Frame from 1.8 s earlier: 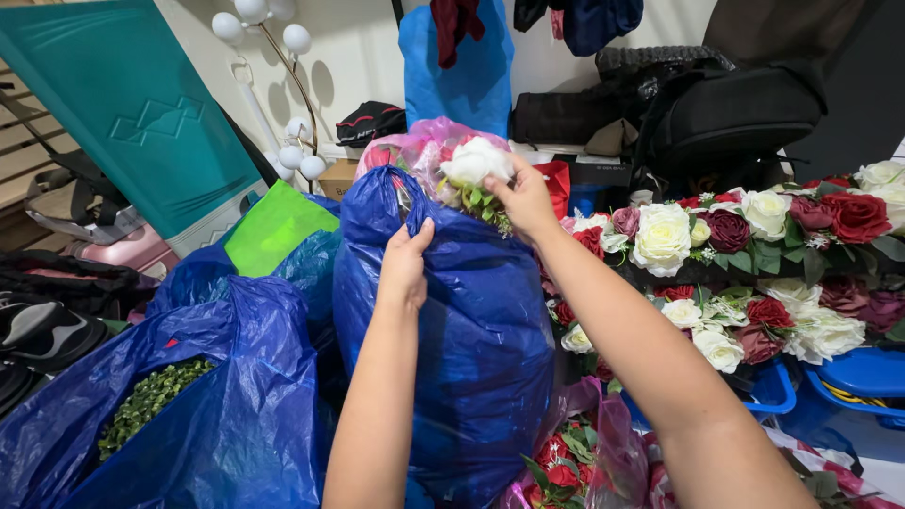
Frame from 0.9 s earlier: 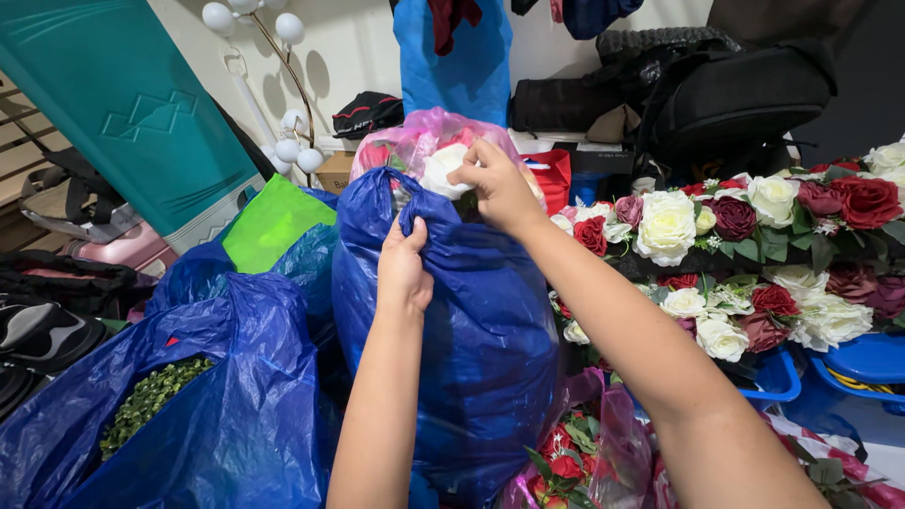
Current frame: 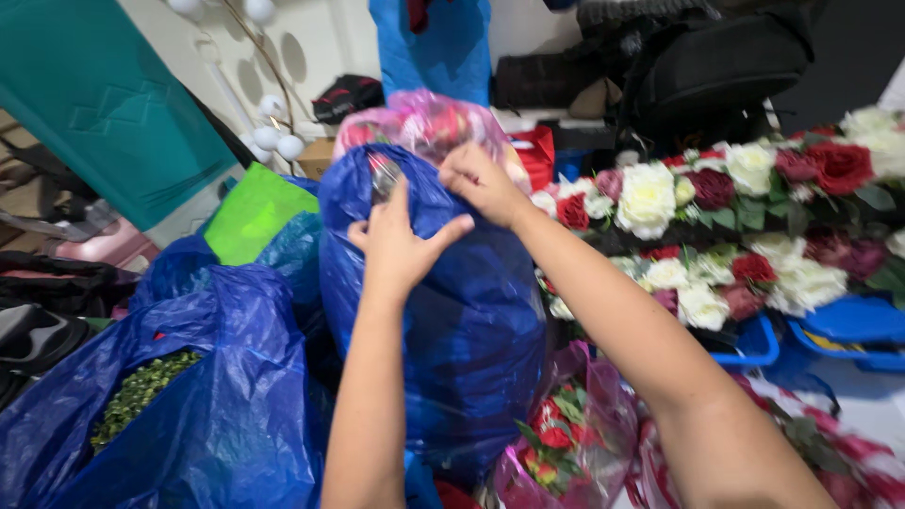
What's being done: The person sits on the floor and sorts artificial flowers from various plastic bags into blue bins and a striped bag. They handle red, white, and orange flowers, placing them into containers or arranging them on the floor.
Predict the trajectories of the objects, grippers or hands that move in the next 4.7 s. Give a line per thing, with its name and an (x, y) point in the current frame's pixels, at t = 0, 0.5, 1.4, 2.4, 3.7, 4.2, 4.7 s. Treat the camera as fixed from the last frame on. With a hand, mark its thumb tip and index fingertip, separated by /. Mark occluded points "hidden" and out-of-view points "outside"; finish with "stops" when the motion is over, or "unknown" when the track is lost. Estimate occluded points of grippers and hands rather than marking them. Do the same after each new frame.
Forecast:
full blue plastic bag: (445, 311) (616, 406) stops
red-and-white striped bag of dark pink flowers and leaves: (806, 445) (806, 445) (744, 486) (734, 490) (720, 494) outside outside
left hand: (465, 222)/(404, 176) (439, 244)/(404, 199) outside outside outside outside outside
right hand: (443, 183)/(439, 179) (568, 367)/(562, 343) outside outside outside outside outside

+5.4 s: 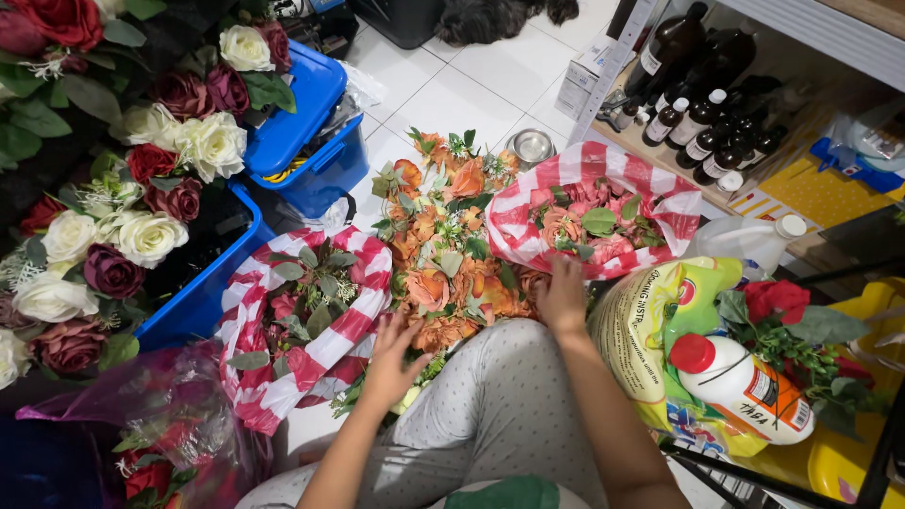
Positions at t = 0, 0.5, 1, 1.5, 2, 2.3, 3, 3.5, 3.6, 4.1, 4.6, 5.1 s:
red-and-white striped bag of pink and peach flowers: (594, 212) (602, 182) (456, 255) (299, 319) (286, 322) (235, 360) (217, 367) (234, 359) (236, 359) (192, 407) (182, 437) (159, 497)
peach-orange artificial rose: (561, 226) (561, 226) (561, 226) (561, 226) (561, 226) (561, 226) (286, 327) (335, 265) (294, 307) (253, 357) (318, 313) (279, 332)
left hand: (431, 359)/(419, 321) (392, 384)/(386, 354) (393, 372)/(390, 340) (251, 420)/(254, 401) (227, 446)/(190, 416) (150, 476)/(124, 435) (139, 475)/(58, 467) (158, 470)/(85, 430) (180, 468)/(88, 433) outside/(34, 480) outside/(58, 486) outside
right hand: (536, 287)/(547, 265) (588, 205)/(591, 195) (368, 392)/(366, 340) (269, 463)/(245, 468) (374, 321)/(354, 266) (347, 293)/(332, 282) (275, 361)/(273, 349) (306, 280)/(301, 281) (270, 322)/(258, 317) (242, 368)/(239, 361) (299, 306)/(307, 314) (257, 345)/(274, 330)

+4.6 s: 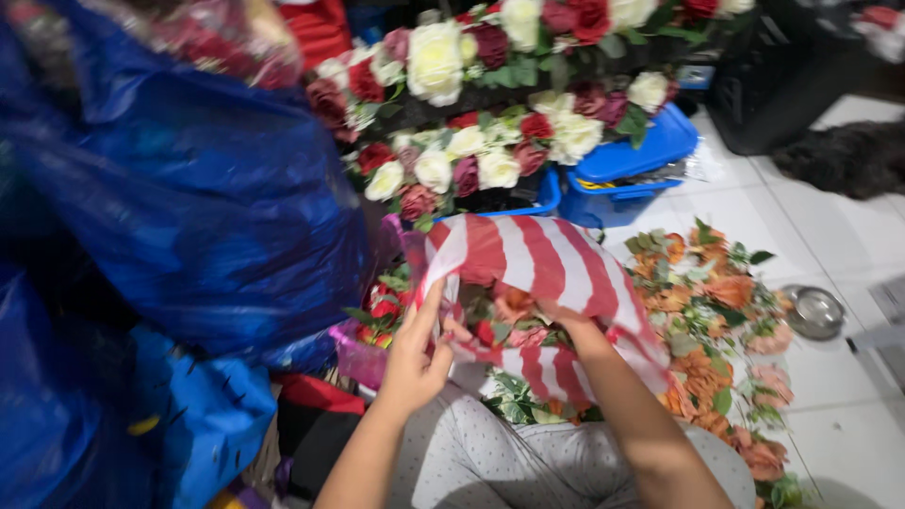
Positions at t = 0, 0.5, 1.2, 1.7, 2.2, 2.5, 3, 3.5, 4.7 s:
blue plastic bag of greenery: (50, 403) (50, 403) (50, 403) (50, 403) (50, 403) (50, 403) outside outside (7, 456)
red-and-white striped bag of pink and peach flowers: (537, 308) (470, 344) (476, 339) (494, 363) (512, 334) (467, 403) (467, 403) (467, 403) (521, 303)
peach-orange artificial rose: (512, 301) (483, 297) (437, 292) (440, 312) (508, 279) (457, 312) (443, 325) stops
left hand: (438, 346)/(439, 277) (387, 347)/(390, 311) (423, 362)/(401, 324) (400, 363)/(385, 323) (418, 363)/(414, 310) (170, 383)/(53, 363) outside outside (423, 349)/(402, 321)
right hand: (527, 286)/(523, 295) (497, 288)/(510, 287) (427, 308)/(430, 278) (452, 321)/(449, 312) (524, 287)/(525, 276) (464, 315)/(460, 305) (233, 455)/(182, 433) outside (579, 368)/(581, 317)

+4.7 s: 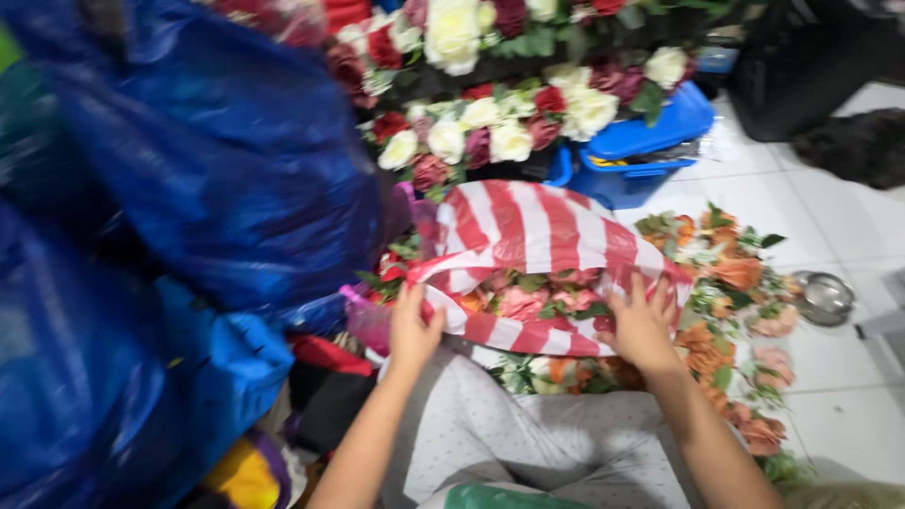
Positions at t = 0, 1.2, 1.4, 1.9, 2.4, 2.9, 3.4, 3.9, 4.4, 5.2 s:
red-and-white striped bag of pink and peach flowers: (544, 269) (504, 274) stops
orange artificial rose: (735, 269) (735, 269) (735, 269) (735, 269) (735, 269) (735, 269) (743, 297) (815, 328) (776, 364) (881, 407)
bunch of pale peach flowers: (771, 368) (771, 368) (771, 368) (771, 368) (796, 376) (801, 328) (788, 340) (805, 367) (697, 376) (511, 296)
left hand: (445, 308)/(426, 280) (578, 374)/(592, 359) (553, 354)/(567, 337) (543, 361)/(554, 346) (673, 424)/(697, 418) (691, 374)/(708, 363) (675, 374)/(693, 364) (672, 380)/(694, 374) (677, 389)/(675, 320) (508, 301)/(509, 272)
right hand: (598, 338)/(604, 288) (623, 387)/(650, 329) (645, 365)/(656, 330) (661, 366)/(690, 330) (780, 379)/(822, 370) (771, 336)/(838, 330) (745, 330)/(761, 325) (787, 355)/(802, 354) (713, 396)/(715, 383) (661, 345)/(649, 309)

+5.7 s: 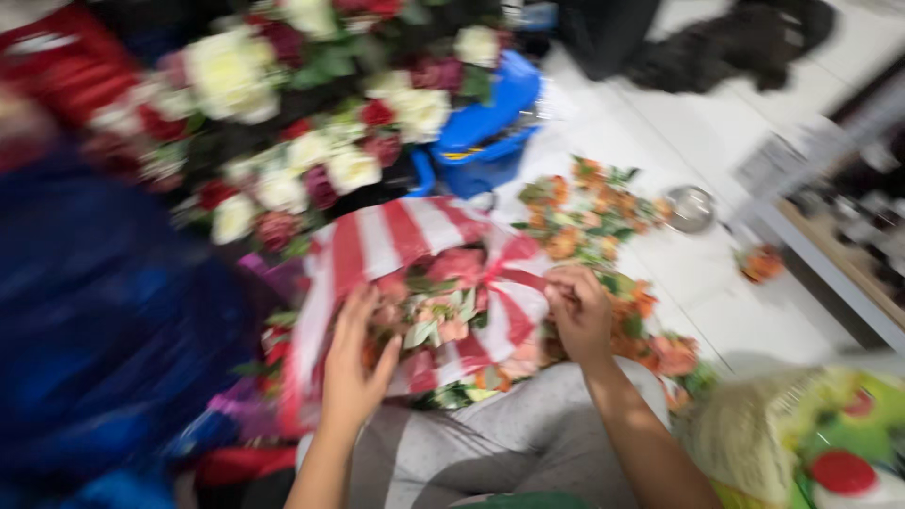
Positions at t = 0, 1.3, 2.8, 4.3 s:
red-and-white striped bag of pink and peach flowers: (417, 304) (419, 273) (419, 273) (379, 280)
peach flower sprig with pale leaves: hidden (658, 192) (440, 315) (413, 262)
left hand: (395, 340)/(373, 293) (573, 294)/(577, 268) (425, 350)/(418, 320) (386, 349)/(409, 302)
right hand: (550, 290)/(550, 279) (624, 217)/(633, 216) (473, 331)/(461, 321) (564, 312)/(558, 307)

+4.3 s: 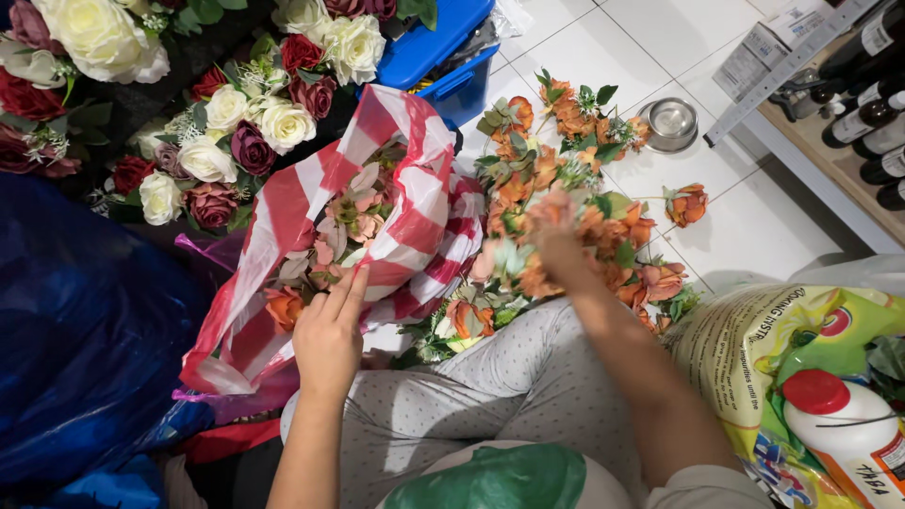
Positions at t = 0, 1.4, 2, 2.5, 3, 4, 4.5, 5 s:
red-and-white striped bag of pink and peach flowers: (332, 240) (349, 254) (343, 254) (345, 243) (345, 251) (342, 256) (341, 257) (330, 249)
small peach flower sprig: (552, 215) (367, 232) (367, 232) hidden hidden hidden hidden hidden
pale pink rose sprig: (485, 263) (485, 263) (485, 261) (543, 193) (364, 301) stops
peach flower sprig with pale leaves: hidden hidden hidden hidden (524, 191) (503, 187) (378, 246) (378, 246)
left hand: (345, 315)/(360, 264) (358, 318)/(372, 269) (385, 333)/(404, 292) (404, 342)/(422, 309) (391, 339)/(409, 302) (407, 342)/(422, 308) (401, 339)/(418, 304) (401, 330)/(428, 292)
right hand: (543, 249)/(536, 244) (511, 241)/(510, 238) (494, 264)/(491, 261) (590, 206)/(590, 200) (518, 201)/(521, 191) (526, 212)/(515, 200) (639, 244)/(650, 226) (653, 211)/(650, 202)

